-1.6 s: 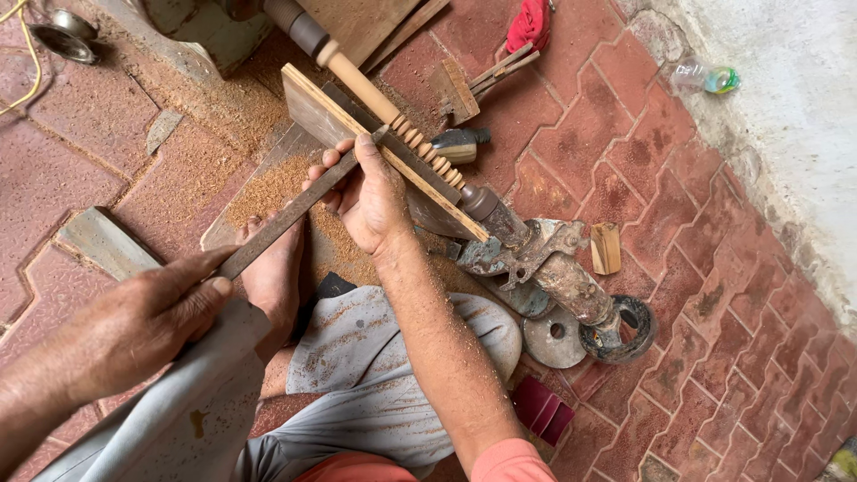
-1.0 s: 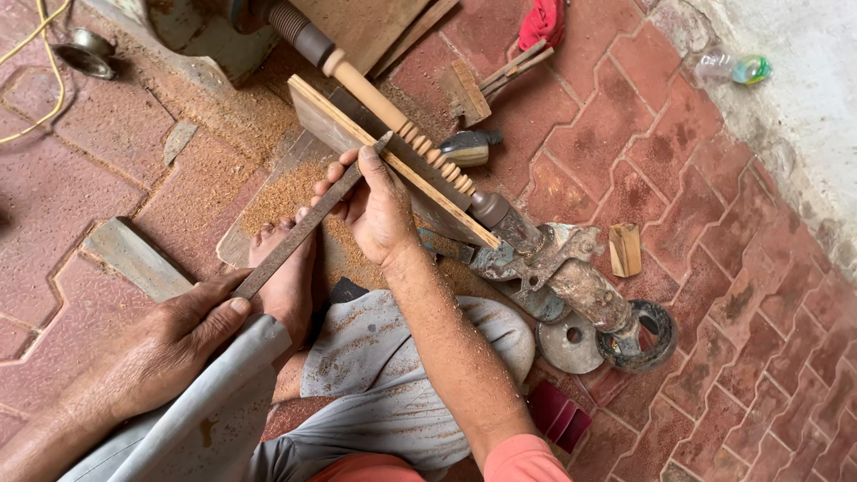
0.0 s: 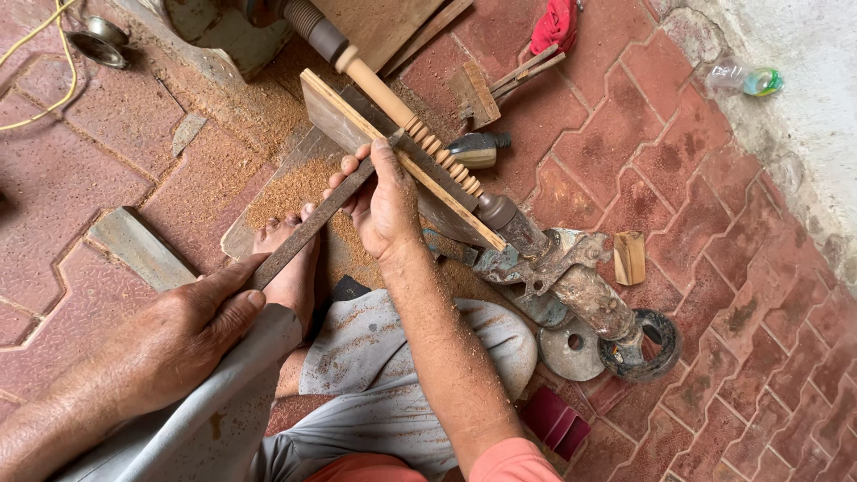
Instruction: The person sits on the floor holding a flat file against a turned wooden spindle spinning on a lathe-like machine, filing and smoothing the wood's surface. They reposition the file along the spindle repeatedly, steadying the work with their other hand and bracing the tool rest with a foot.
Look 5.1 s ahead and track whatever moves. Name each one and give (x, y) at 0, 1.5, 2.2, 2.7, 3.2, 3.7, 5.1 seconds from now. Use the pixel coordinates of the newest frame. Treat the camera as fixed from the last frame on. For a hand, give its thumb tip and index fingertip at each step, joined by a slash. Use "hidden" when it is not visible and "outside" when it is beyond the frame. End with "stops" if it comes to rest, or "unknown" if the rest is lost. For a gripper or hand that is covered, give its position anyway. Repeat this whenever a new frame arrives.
long flat metal file: (319, 218) (313, 203) (320, 208) (315, 202) (308, 195) (319, 208) (325, 217)
left hand: (260, 299)/(261, 259) (244, 281)/(245, 248) (260, 287)/(258, 249) (242, 281)/(244, 247) (229, 267)/(229, 232) (260, 287)/(256, 247) (275, 302)/(278, 265)

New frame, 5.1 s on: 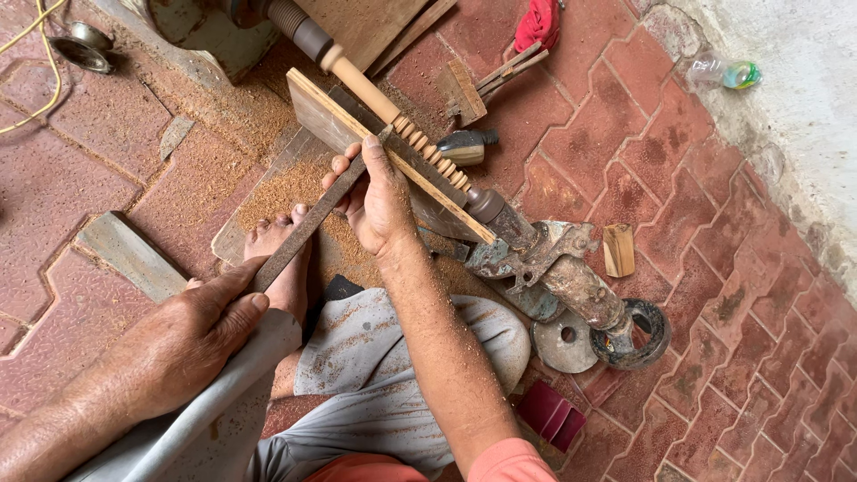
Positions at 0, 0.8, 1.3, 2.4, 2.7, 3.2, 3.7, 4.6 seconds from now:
long flat metal file: (313, 218) (311, 208) (310, 202) (313, 212) (310, 205) (307, 200) (318, 211) (321, 241)
left hand: (265, 304)/(267, 268) (246, 287)/(248, 251) (243, 277)/(248, 245) (261, 293)/(264, 259) (244, 281)/(247, 246) (234, 269)/(243, 241) (264, 289)/(263, 254) (247, 319)/(257, 283)
right hand: (376, 139)/(353, 155) (378, 137)/(357, 152) (382, 138)/(360, 150) (379, 138)/(357, 154) (380, 137)/(358, 152) (383, 136)/(359, 151) (388, 142)/(367, 159) (683, 414)/(706, 357)

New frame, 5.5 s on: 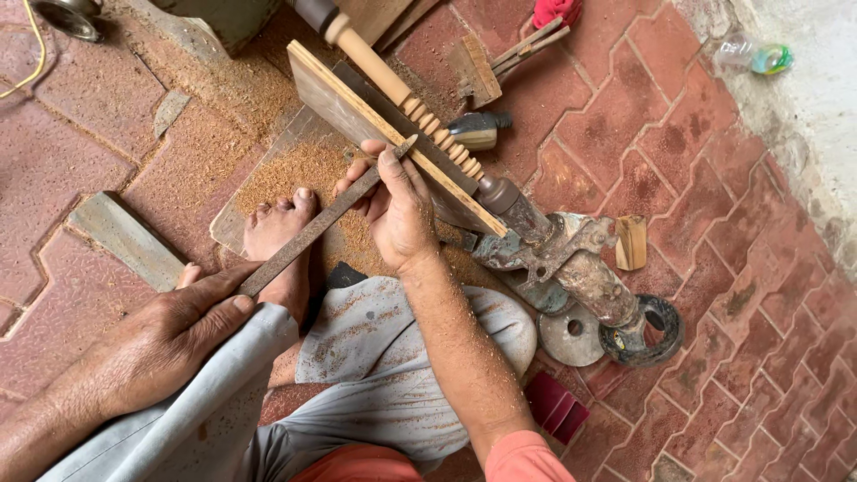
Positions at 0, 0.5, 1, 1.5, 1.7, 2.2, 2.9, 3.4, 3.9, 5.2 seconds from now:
long flat metal file: (323, 221) (331, 215) (334, 213) (334, 212) (336, 212) (339, 211) (329, 206) (338, 209) (335, 211) (344, 222)
left hand: (252, 306)/(254, 276) (262, 309)/(266, 268) (269, 306)/(274, 266) (269, 304)/(275, 269) (277, 306)/(282, 265) (281, 308)/(286, 271) (269, 290)/(271, 257) (279, 304)/(285, 262) (270, 308)/(277, 269) (280, 321)/(285, 276)
right hand: (396, 160)/(372, 153) (400, 145)/(375, 150) (402, 142)/(377, 150) (401, 139)/(375, 147) (401, 137)/(376, 145) (401, 134)/(376, 143) (402, 135)/(376, 142) (405, 135)/(378, 144) (401, 138)/(374, 146) (412, 148)/(384, 156)

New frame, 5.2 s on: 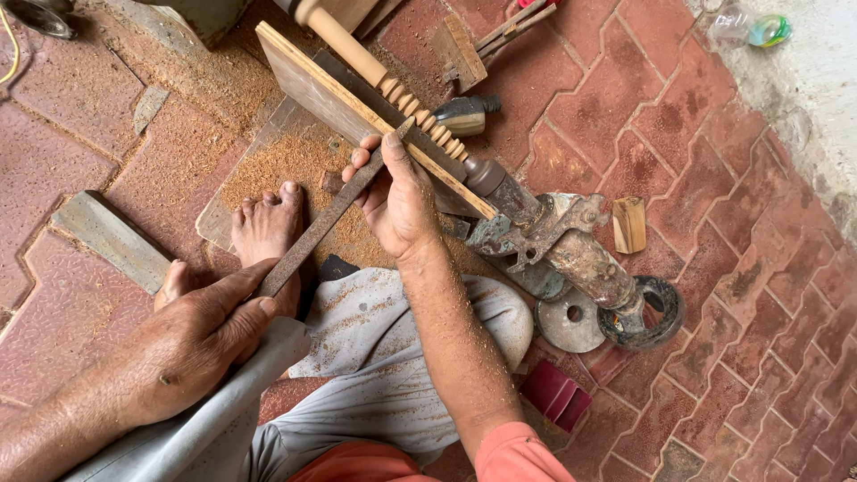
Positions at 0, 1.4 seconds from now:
left hand: (269, 317)/(274, 272) (264, 291)/(264, 261)

